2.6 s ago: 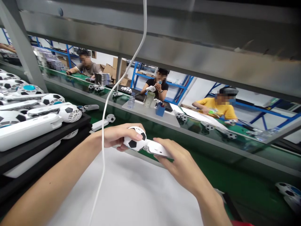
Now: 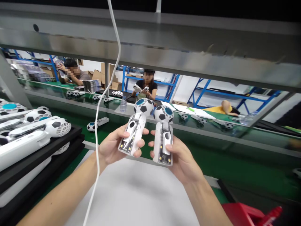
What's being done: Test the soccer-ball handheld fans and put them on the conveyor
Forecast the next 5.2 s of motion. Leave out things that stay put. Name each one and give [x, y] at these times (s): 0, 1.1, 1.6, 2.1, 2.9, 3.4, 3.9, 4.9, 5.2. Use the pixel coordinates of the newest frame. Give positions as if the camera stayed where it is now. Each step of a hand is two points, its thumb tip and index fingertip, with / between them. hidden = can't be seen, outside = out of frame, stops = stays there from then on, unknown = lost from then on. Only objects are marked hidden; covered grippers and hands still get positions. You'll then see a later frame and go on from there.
soccer-ball handheld fan: [163, 134] [167, 133] [168, 132] [168, 132] [179, 142] [185, 143] [191, 144] [167, 139] [173, 147]
soccer-ball handheld fan: [136, 127] [139, 124] [139, 127] hidden [136, 131] [75, 123] [104, 129] [119, 132] [125, 135]
left hand: [132, 133]/[142, 127] [146, 152]/[141, 125] [148, 145]/[144, 128] [149, 147]/[144, 130] [146, 138]/[141, 132] [93, 113]/[88, 115] unknown
right hand: [164, 143]/[155, 132] [161, 150]/[162, 123] [163, 146]/[165, 123] [164, 145]/[166, 121] [169, 145]/[170, 139] unknown

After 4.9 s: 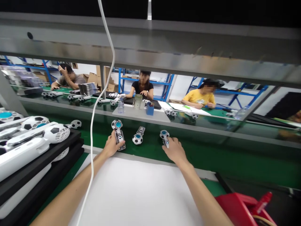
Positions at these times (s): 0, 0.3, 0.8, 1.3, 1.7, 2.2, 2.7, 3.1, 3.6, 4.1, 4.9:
soccer-ball handheld fan: [165, 138] [219, 157] stops
soccer-ball handheld fan: [118, 134] [172, 149] stops
soccer-ball handheld fan: [139, 135] [139, 135] [143, 135] [121, 135] [125, 140] [130, 134] [134, 140] [138, 137] [143, 135] [145, 134] [153, 131]
soccer-ball handheld fan: [73, 125] [73, 125] [73, 125] [73, 125] [73, 125] [73, 125] [73, 125] [73, 125] [98, 133] [106, 136] [125, 152]
left hand: [123, 141]/[117, 130] [125, 142]/[123, 134] [125, 137]/[125, 130] [132, 138]/[135, 129] [126, 147]/[140, 119] [132, 128]/[124, 114] [128, 123]/[131, 117] [110, 134]/[107, 127] [102, 138]/[97, 131] [103, 140]/[99, 136] unknown
right hand: [163, 146]/[166, 140] [144, 147]/[146, 137] [139, 129]/[140, 130] [134, 145]/[128, 150] [134, 149]/[125, 149] [138, 153]/[136, 133] [132, 155]/[132, 137] [136, 153]/[137, 135] [140, 151]/[143, 127] [143, 150]/[145, 126] [150, 146]/[152, 123]

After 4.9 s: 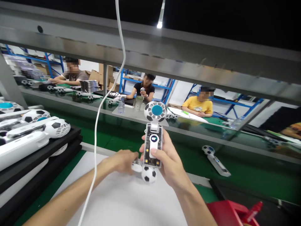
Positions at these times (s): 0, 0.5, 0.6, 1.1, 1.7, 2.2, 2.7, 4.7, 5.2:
soccer-ball handheld fan: [154, 133] [150, 134] [148, 134] [127, 144] [127, 143] [126, 144] [128, 142] [211, 186] outside
soccer-ball handheld fan: [125, 153] [147, 173] [152, 160] [152, 160] [152, 160] [152, 160] [152, 160] [152, 160] [208, 178]
right hand: [151, 148]/[154, 126] [148, 144]/[149, 127] [146, 142]/[147, 127] [121, 164]/[124, 143] [121, 169]/[124, 143] [120, 167]/[123, 141] [123, 161]/[125, 140] [193, 159]/[196, 162] outside

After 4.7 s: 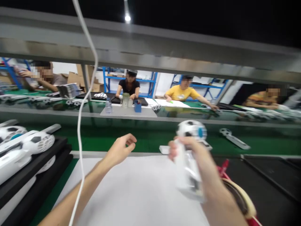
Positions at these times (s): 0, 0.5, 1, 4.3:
soccer-ball handheld fan: [190, 158] outside hidden hidden
soccer-ball handheld fan: [166, 150] [189, 152] hidden [222, 163]
left hand: [135, 144]/[137, 144] [179, 155]/[176, 148] unknown
right hand: [174, 140]/[178, 143] outside/[242, 197] unknown

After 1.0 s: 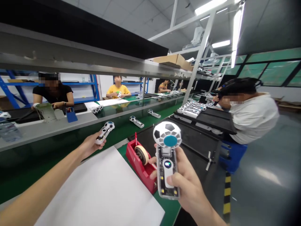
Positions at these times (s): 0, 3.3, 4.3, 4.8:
soccer-ball handheld fan: [167, 159] hidden [172, 121] [176, 121]

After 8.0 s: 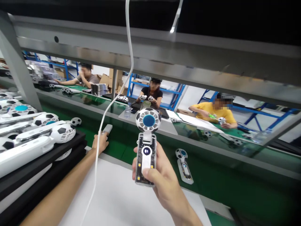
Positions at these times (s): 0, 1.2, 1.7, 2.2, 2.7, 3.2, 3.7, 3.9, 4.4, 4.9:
soccer-ball handheld fan: [147, 146] [172, 143] [190, 151] [208, 158] [160, 152] [173, 159] stops
soccer-ball handheld fan: [106, 132] [125, 141] [133, 130] [147, 124] [154, 132] [161, 157] [174, 189] [173, 191] [168, 188] [169, 189]
left hand: [110, 140]/[108, 134] [131, 144]/[128, 138] [137, 140]/[136, 128] [136, 144]/[143, 122] [140, 152]/[150, 132] [147, 182]/[160, 156] [159, 225]/[175, 185] [160, 218]/[174, 186] [155, 212]/[167, 183] [154, 213]/[169, 183]
right hand: [143, 167]/[145, 139] [161, 160]/[164, 136] unknown

